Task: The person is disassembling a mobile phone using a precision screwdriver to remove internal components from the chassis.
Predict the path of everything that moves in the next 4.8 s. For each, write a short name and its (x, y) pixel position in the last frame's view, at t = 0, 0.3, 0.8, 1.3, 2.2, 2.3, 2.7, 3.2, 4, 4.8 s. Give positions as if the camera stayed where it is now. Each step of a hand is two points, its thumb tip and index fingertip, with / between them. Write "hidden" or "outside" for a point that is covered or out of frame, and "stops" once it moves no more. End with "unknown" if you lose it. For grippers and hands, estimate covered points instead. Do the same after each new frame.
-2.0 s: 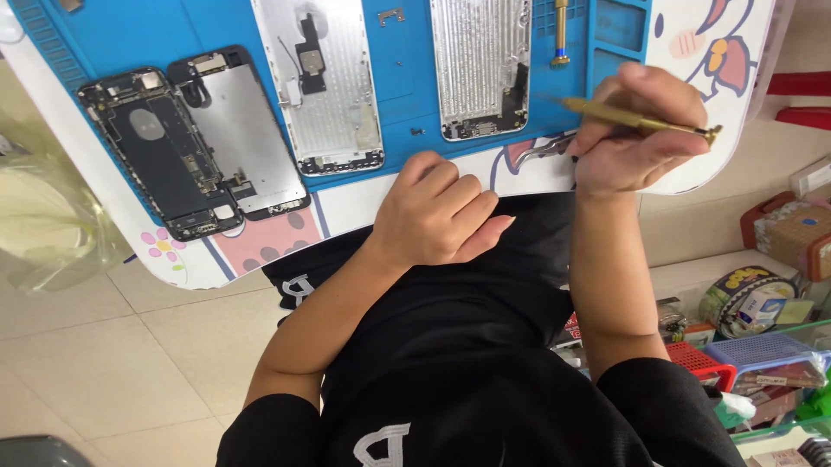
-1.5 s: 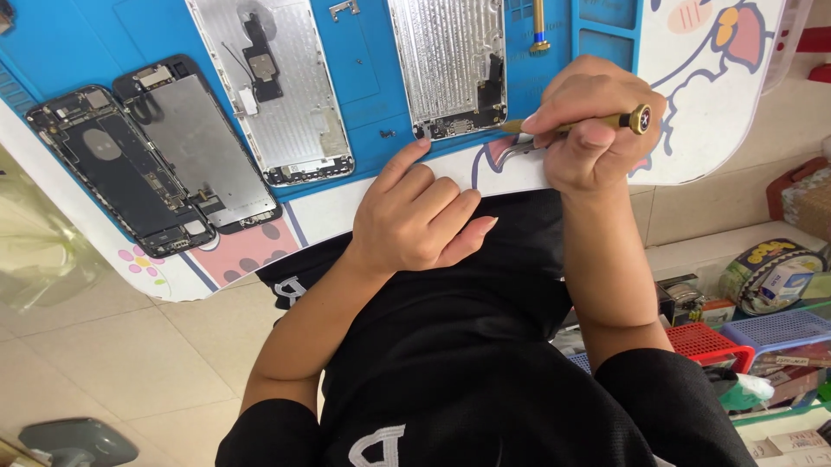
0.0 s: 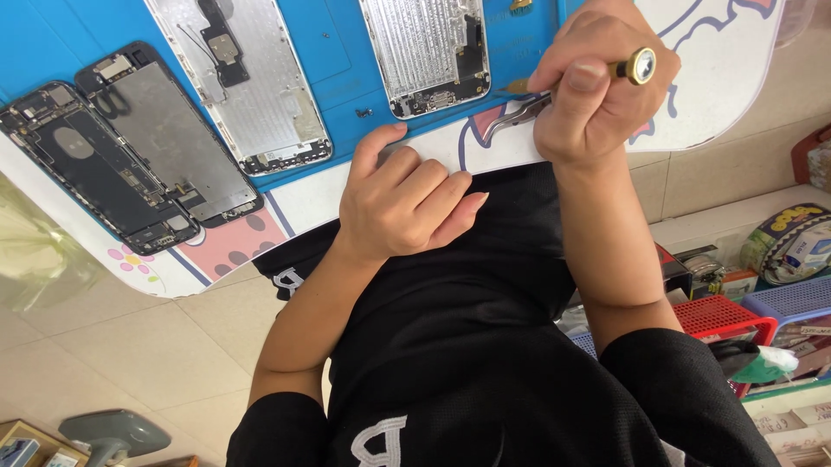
gold precision screwdriver: (575, 77) (569, 72) (552, 91) (552, 92) (511, 78) (507, 76) (490, 70) (487, 77) (482, 90) (510, 84)
left hand: (483, 193)/(458, 179) (483, 193)/(458, 176) (484, 195)/(459, 177) (483, 194)/(458, 178) (470, 200)/(443, 188) (469, 201)/(442, 189) (467, 198)/(440, 187) (463, 197)/(439, 184) (468, 194)/(440, 188) (466, 191)/(444, 182)
right hand: (590, 69)/(544, 73) (565, 74)/(531, 65) (528, 97)/(514, 83) (512, 102)/(502, 83) (462, 103)/(501, 105) (471, 95)/(505, 99) (485, 85)/(536, 50) (494, 88)/(506, 55) (495, 98)/(496, 70) (498, 84)/(515, 75)

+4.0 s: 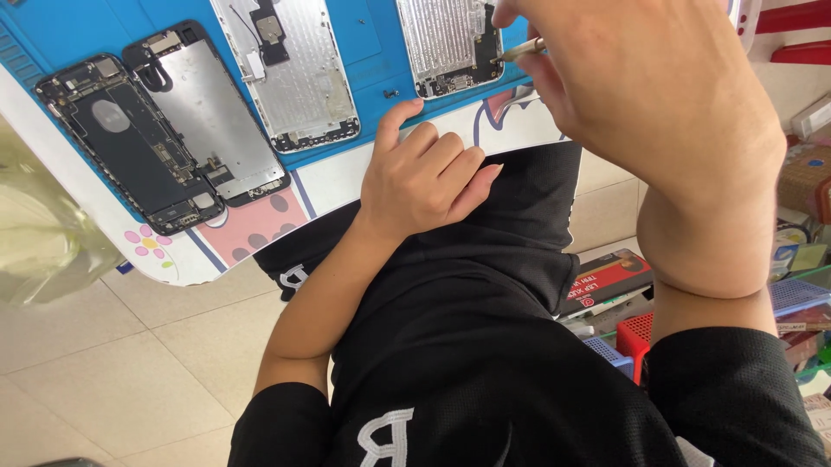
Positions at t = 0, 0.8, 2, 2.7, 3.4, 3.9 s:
gold precision screwdriver: (528, 48) (548, 47) (607, 19) (613, 20) (665, 5) hidden
left hand: (496, 164)/(470, 161) (495, 161)/(474, 154) (506, 123)/(500, 62) (532, 92)/(522, 18) (537, 90)/(518, 18) (520, 120)/(492, 57)
right hand: (537, 58)/(545, 26) (538, 48)/(554, 38) (603, 9)/(603, 5) (601, 6)/(611, 6) outside/(667, 7) (632, 27)/outside

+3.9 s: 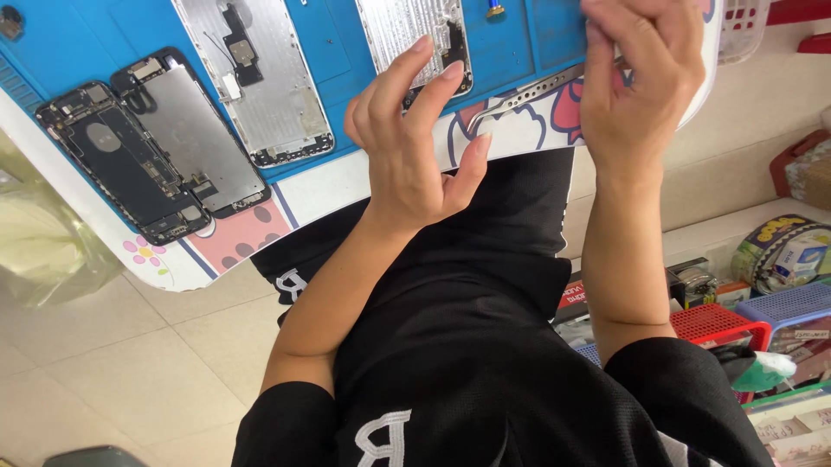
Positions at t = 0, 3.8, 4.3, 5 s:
worn silver ribbed phone housing: (409, 25) (482, 31) (429, 167) (399, 214)
black charging port flex cable: (451, 62) (503, 90) (450, 247) (414, 275)
left hand: (488, 130)/(451, 70) (385, 173)/(386, 126) (354, 172)/(425, 154) (335, 244)/(445, 220)
right hand: (601, 34)/(587, 5) outside/(575, 14) (472, 175)/(509, 173) (423, 288)/(409, 284)

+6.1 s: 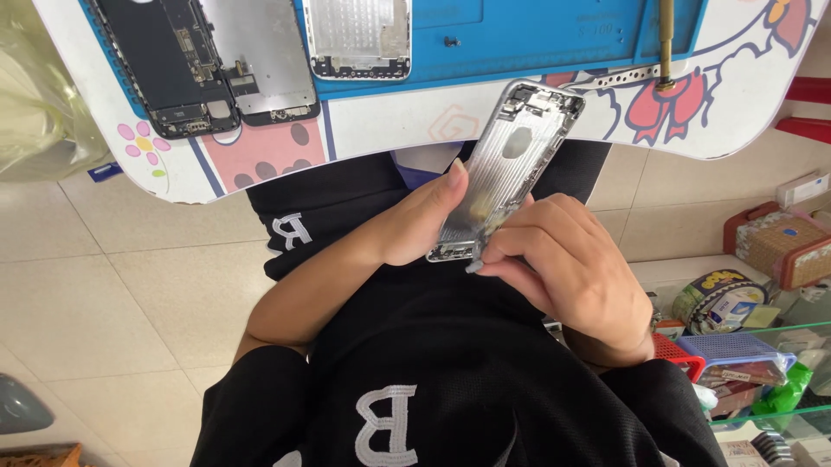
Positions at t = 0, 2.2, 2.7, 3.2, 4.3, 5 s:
worn silver ribbed phone housing: (506, 170) hidden outside stops
black charging port flex cable: (467, 253) (512, 269) (488, 254) (449, 288) (462, 263) (463, 261)
right hand: (483, 270)/(494, 247) (514, 272)/(532, 262) (495, 255)/(507, 243) (448, 265)/(454, 254) (463, 235)/(464, 222) (465, 232)/(466, 220)

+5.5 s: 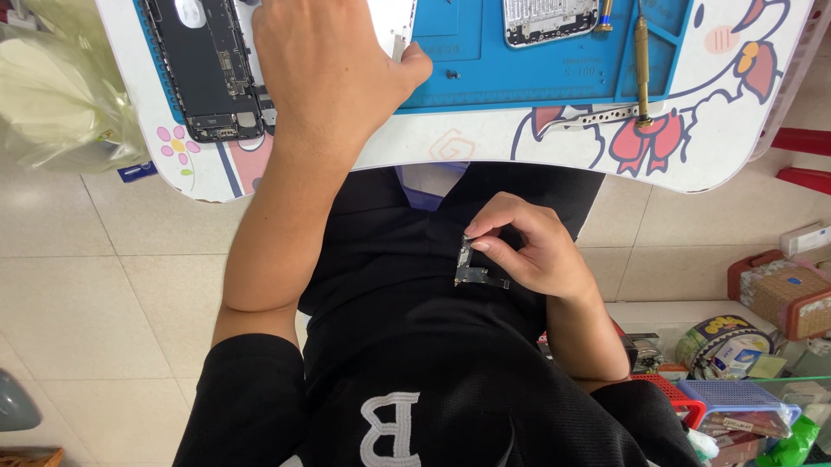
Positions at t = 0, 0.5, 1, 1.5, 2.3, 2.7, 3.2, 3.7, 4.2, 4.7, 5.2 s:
clean silver-white phone housing: (388, 23) (343, 23) (447, 86) (457, 100) (414, 117) (405, 116) (422, 137) (442, 141) (432, 143) (400, 134) (395, 133)
black charging port flex cable: (471, 270) (471, 270) (513, 256) (509, 231) (505, 242) (513, 243) (480, 240) (453, 237) (428, 235) (429, 229) (435, 227)
black speaker module with antenna wire: hidden hidden (492, 61) (451, 60) (450, 148) (433, 85) (449, 101) (466, 114) (459, 111) (429, 98) (422, 96)
left hand: (398, 41)/(356, 2) (378, 35)/(336, 1) (479, 156)/(419, 1) (438, 121)/(438, 62) (377, 74)/(478, 79) (408, 100)/(484, 86) (417, 118)/(480, 118) (438, 134)/(493, 148) (424, 119)/(487, 113) (399, 108)/(475, 94) (392, 107)/(467, 88)
right hand: (475, 242)/(477, 232) (475, 239)/(475, 229) (527, 203)/(531, 191) (525, 177)/(530, 164) (519, 189)/(523, 184) (524, 199)/(530, 191) (482, 222)/(476, 198) (440, 247)/(435, 232) (447, 242)/(439, 223) (447, 247)/(431, 221) (440, 241)/(432, 216)

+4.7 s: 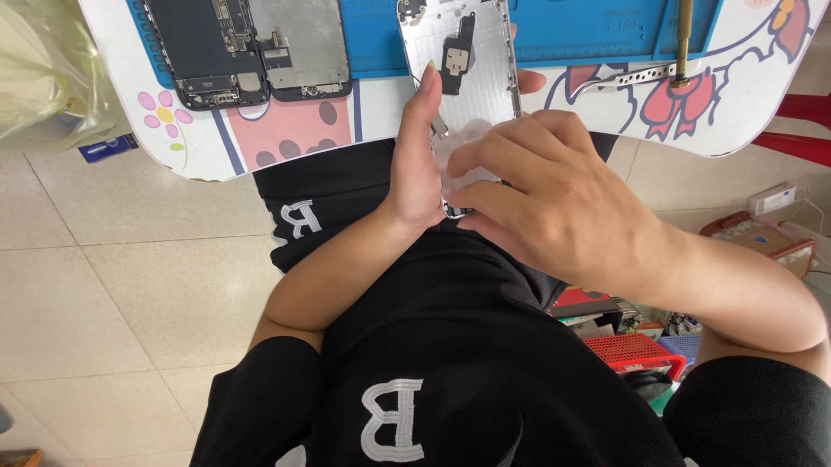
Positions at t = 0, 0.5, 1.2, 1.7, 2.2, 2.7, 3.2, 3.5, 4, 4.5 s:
clean silver-white phone housing: (465, 99) (458, 99) (460, 95) (416, 108) (417, 79) (409, 30) (414, 19) (409, 14) outside outside
black charging port flex cable: (457, 210) (461, 207) (487, 193) (452, 201) (446, 168) (434, 115) (448, 93) (448, 80) (444, 53) (447, 36)
black speaker module with antenna wire: (456, 60) (448, 57) (450, 47) (412, 70) (410, 29) outside outside outside outside outside
left hand: (422, 72)/(505, 56) (415, 70)/(497, 49) (421, 75)/(494, 43) (401, 100)/(455, 59) (392, 184)/(416, 131) (385, 144)/(367, 118) (432, 132)/(429, 97) (441, 118)/(450, 84) (435, 82)/(444, 60) (446, 77)/(451, 55)
right hand: (476, 229)/(462, 201) (464, 222)/(460, 196) (462, 226)/(485, 170) (473, 210)/(485, 183) (469, 178)/(483, 156) (451, 131)/(482, 125) (477, 127)/(496, 109) (481, 130)/(495, 110) (480, 132)/(491, 121) (480, 146)/(492, 134)

